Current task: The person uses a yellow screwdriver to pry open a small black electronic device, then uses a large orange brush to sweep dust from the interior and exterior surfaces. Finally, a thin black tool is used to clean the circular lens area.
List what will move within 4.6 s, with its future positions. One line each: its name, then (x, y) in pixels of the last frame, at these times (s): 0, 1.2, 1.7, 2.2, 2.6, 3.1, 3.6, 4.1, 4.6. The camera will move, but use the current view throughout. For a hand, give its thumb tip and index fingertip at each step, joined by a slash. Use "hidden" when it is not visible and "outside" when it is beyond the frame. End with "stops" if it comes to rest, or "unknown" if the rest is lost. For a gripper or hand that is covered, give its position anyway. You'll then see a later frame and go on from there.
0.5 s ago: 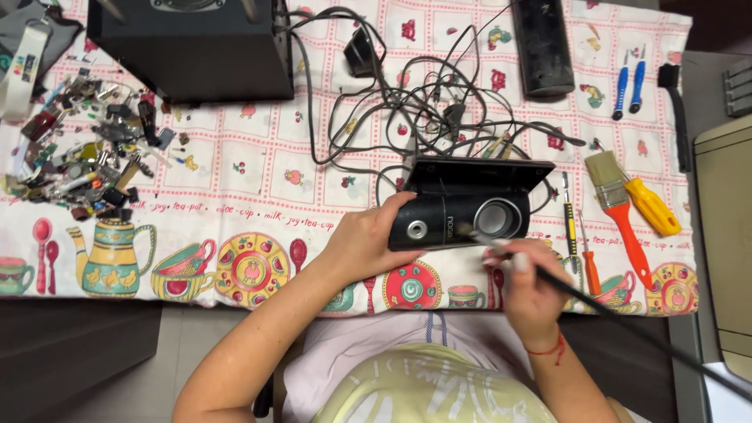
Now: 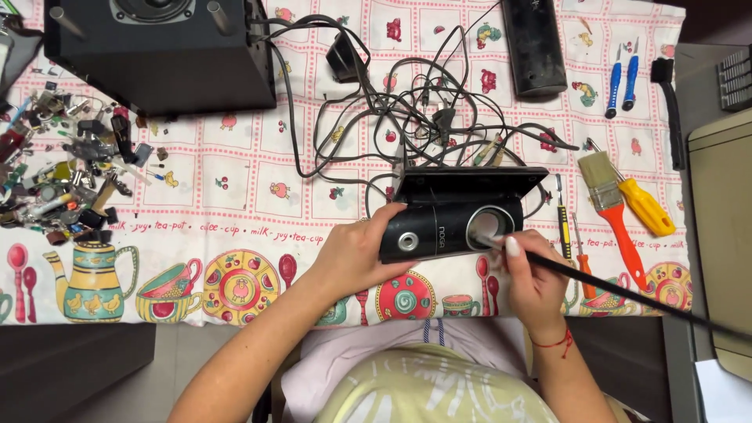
black speaker front panel: (452, 229) (453, 229) (452, 229) (452, 229) (451, 230) (452, 231) (461, 239) stops
long thin black paintbrush: (611, 289) (562, 287) (543, 255) (618, 272) (610, 221) (605, 208) (609, 243) (613, 254) (608, 249)
left hand: (409, 266)/(401, 207) (411, 263)/(402, 206) (410, 263)/(401, 205) (409, 264)/(401, 206) (408, 264)/(400, 206) (410, 265)/(406, 211) (408, 263)/(412, 223) stops
right hand: (512, 239)/(501, 246) (515, 238)/(510, 246) (514, 235)/(512, 247) (527, 225)/(511, 230) (529, 224)/(513, 236) (527, 213)/(509, 226) (525, 235)/(514, 242) stops

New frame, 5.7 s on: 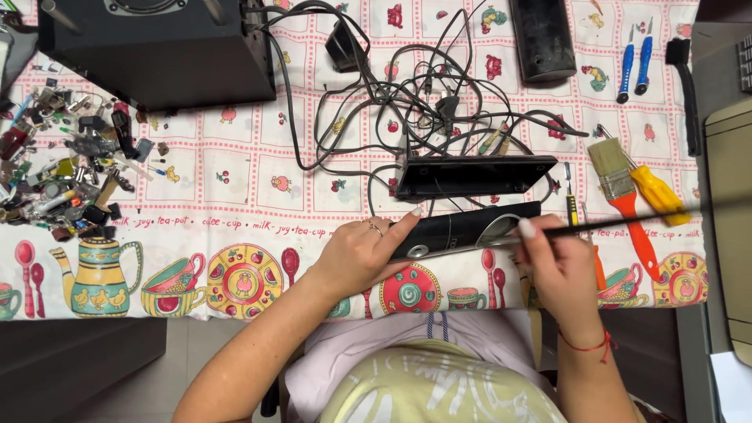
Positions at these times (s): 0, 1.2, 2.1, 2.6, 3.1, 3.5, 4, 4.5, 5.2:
long thin black paintbrush: (618, 222) (620, 242) (572, 319) (619, 249) (623, 300) (558, 320) (595, 309) (559, 314) (568, 328)
left hand: (412, 257)/(417, 215) (413, 255)/(412, 208) (416, 256)/(408, 199) (415, 255)/(409, 200) (416, 254)/(413, 201) (419, 257)/(414, 213) (419, 257)/(410, 208) (420, 256)/(408, 200) (413, 246)/(416, 212)
right hand: (528, 227)/(515, 240) (533, 226)/(516, 236) (520, 235)/(519, 233) (522, 228)/(508, 239) (568, 238)/(553, 225) (490, 269)/(475, 261) (525, 252)/(506, 263) (454, 283)/(435, 277) (460, 285)/(444, 284)

